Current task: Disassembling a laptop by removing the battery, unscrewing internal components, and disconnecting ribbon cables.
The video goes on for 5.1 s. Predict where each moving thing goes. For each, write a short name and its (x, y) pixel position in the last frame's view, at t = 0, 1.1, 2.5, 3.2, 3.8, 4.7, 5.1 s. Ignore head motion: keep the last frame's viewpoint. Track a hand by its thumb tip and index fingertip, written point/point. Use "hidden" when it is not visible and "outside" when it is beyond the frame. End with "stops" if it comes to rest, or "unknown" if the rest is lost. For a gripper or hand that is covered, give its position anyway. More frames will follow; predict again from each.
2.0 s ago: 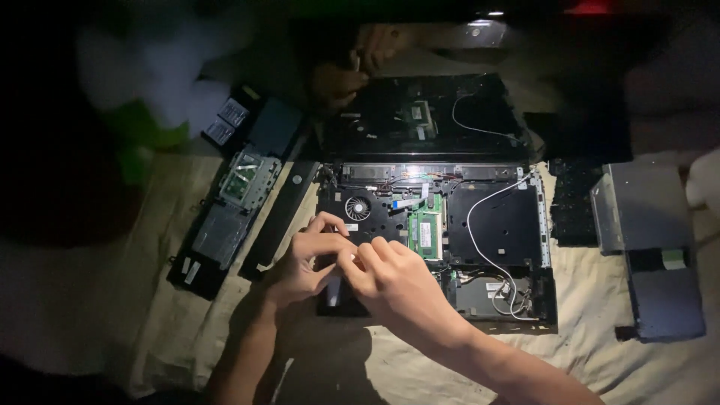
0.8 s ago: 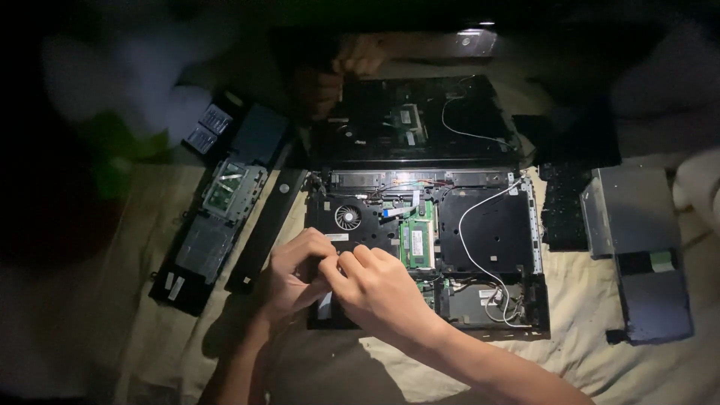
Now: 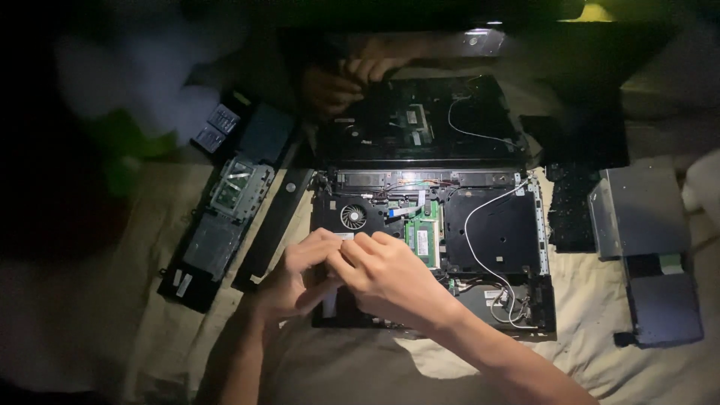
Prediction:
left hand: (355, 277)/(347, 286) (342, 283)/(349, 267) (344, 278)/(345, 270) (346, 280)/(344, 270) (321, 241)/(340, 233) (323, 242)/(341, 237) (324, 243)/(342, 241)
right hand: (345, 262)/(342, 255) (346, 288)/(341, 281) (346, 292)/(338, 278) (344, 292)/(338, 276) (377, 254)/(354, 242) (364, 248)/(352, 246) (364, 245)/(354, 245)

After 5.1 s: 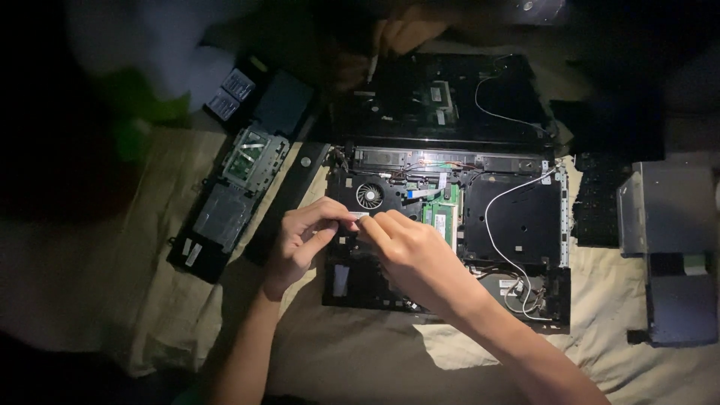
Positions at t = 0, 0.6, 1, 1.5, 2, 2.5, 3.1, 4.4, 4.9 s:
left hand: (338, 223)/(356, 223) (367, 225)/(368, 231) (365, 249)/(356, 243) (354, 240)/(360, 231) (365, 252)/(366, 224) (363, 234)/(354, 235) (351, 241)/(359, 246) (359, 229)/(359, 244) (330, 232)/(363, 220)
right hand: (380, 228)/(369, 227) (361, 233)/(367, 235) (369, 229)/(375, 236) (363, 254)/(353, 232) (363, 242)/(352, 235) (362, 228)/(364, 230) (358, 232)/(359, 234) (373, 238)/(360, 226) (379, 235)/(378, 241)

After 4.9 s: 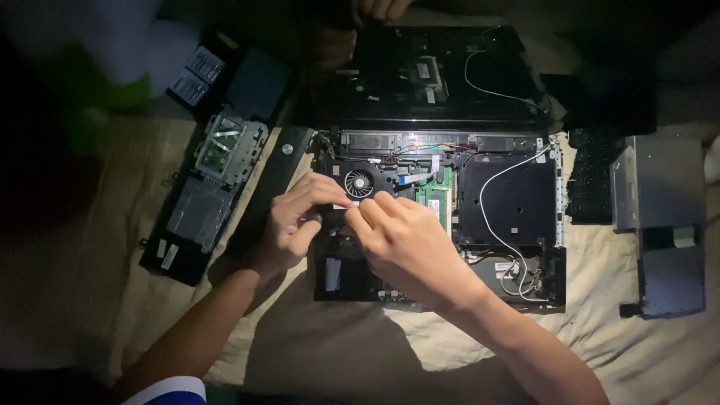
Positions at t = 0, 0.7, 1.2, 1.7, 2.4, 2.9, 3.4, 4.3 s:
left hand: (316, 219)/(350, 205) (347, 220)/(350, 221) (356, 237)/(359, 217) (359, 229)/(355, 222) (353, 237)/(352, 219) (362, 239)/(355, 212) (358, 227)/(350, 219) (353, 237)/(355, 205)
right hand: (369, 221)/(368, 227) (352, 221)/(350, 213) (357, 223)/(348, 218) (362, 217)/(347, 212) (351, 240)/(340, 228) (352, 215)/(350, 217) (360, 213)/(360, 223) (357, 221)/(369, 220)

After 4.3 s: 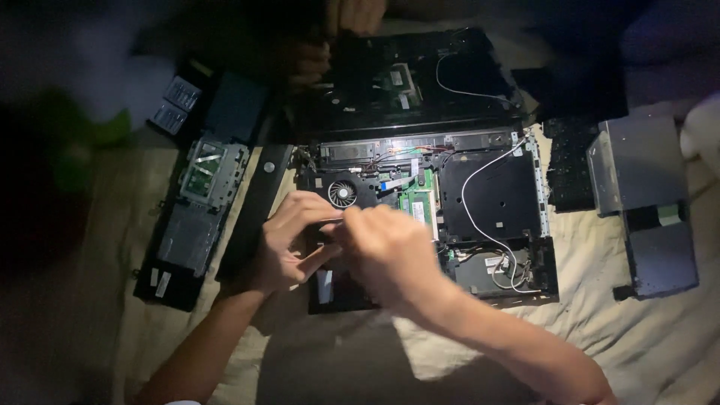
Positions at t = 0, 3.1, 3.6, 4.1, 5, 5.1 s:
white precision screwdriver: hidden hidden hidden outside (536, 145) (535, 147)
left hand: (342, 248)/(340, 216) (318, 244)/(326, 238) (323, 246)/(331, 240) (323, 248)/(331, 243) (319, 251)/(329, 246) (317, 255)/(330, 247)

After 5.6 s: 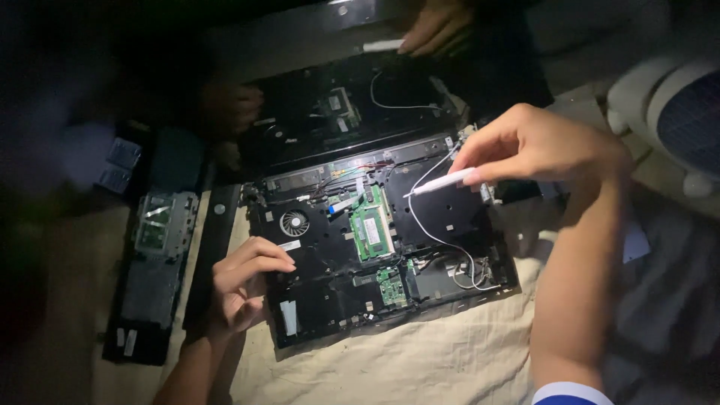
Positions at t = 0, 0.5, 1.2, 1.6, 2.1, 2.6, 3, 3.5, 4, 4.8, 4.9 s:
white precision screwdriver: (443, 181) (421, 151) (416, 140) (417, 144) (410, 139) (410, 140) (410, 140) (411, 141) (411, 147) (406, 154) (410, 154)
white ribbon cable with blue tab: (349, 202) (349, 202) (349, 202) (349, 202) (349, 202) (349, 202) (349, 202) (349, 202) (365, 190) (364, 202) (364, 201)
left hand: (261, 303)/(294, 275) (268, 298)/(296, 276) (271, 301)/(298, 275) (275, 295)/(298, 275) (277, 289)/(297, 275) (280, 282)/(296, 276) (284, 277)/(292, 278) (297, 266)/(299, 269) (371, 197)/(351, 189) (355, 205)/(346, 208) (355, 204)/(347, 208)
right hand: (474, 182)/(456, 176) (424, 151)/(421, 144) (404, 138)/(429, 147) (417, 143)/(428, 150) (404, 136)/(425, 145) (410, 147)/(418, 150) (405, 135)/(409, 125) (395, 155)/(405, 151) (396, 156)/(410, 153) (386, 152)/(401, 157) (387, 146)/(400, 157)

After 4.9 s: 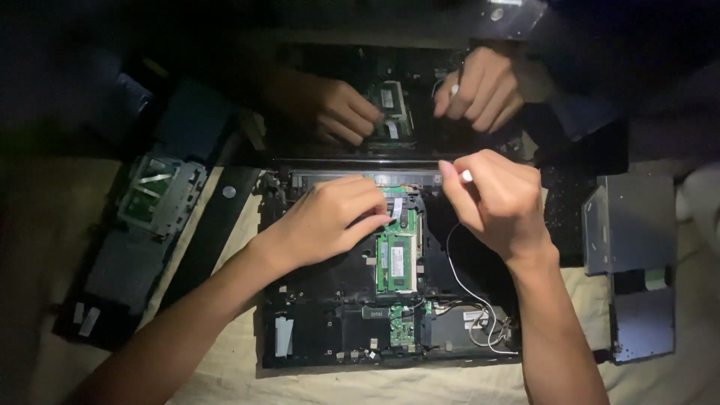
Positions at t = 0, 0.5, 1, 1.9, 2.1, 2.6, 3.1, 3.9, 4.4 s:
white precision screwdriver: (466, 178) (426, 192) (446, 182) (454, 205) (452, 214) (498, 204) (556, 155) (457, 215) (443, 220)
white ribbon cable with blue tab: (395, 214) (393, 214) (382, 202) (389, 203) (394, 206) stops
left hand: (386, 217)/(376, 218) (385, 213)/(377, 215) (377, 186)/(379, 178) (380, 195)/(382, 186) (383, 198)/(384, 190) (384, 196)/(384, 192) (383, 197)/(384, 192) (392, 208)/(392, 195) (390, 217)/(392, 213)
right hand: (442, 161)/(453, 177) (420, 179)/(418, 194) (438, 175)/(438, 175) (444, 214)/(445, 203) (441, 223)/(443, 213) (480, 206)/(493, 192) (532, 143)/(521, 156) (415, 209)/(412, 201) (414, 207)/(404, 201)

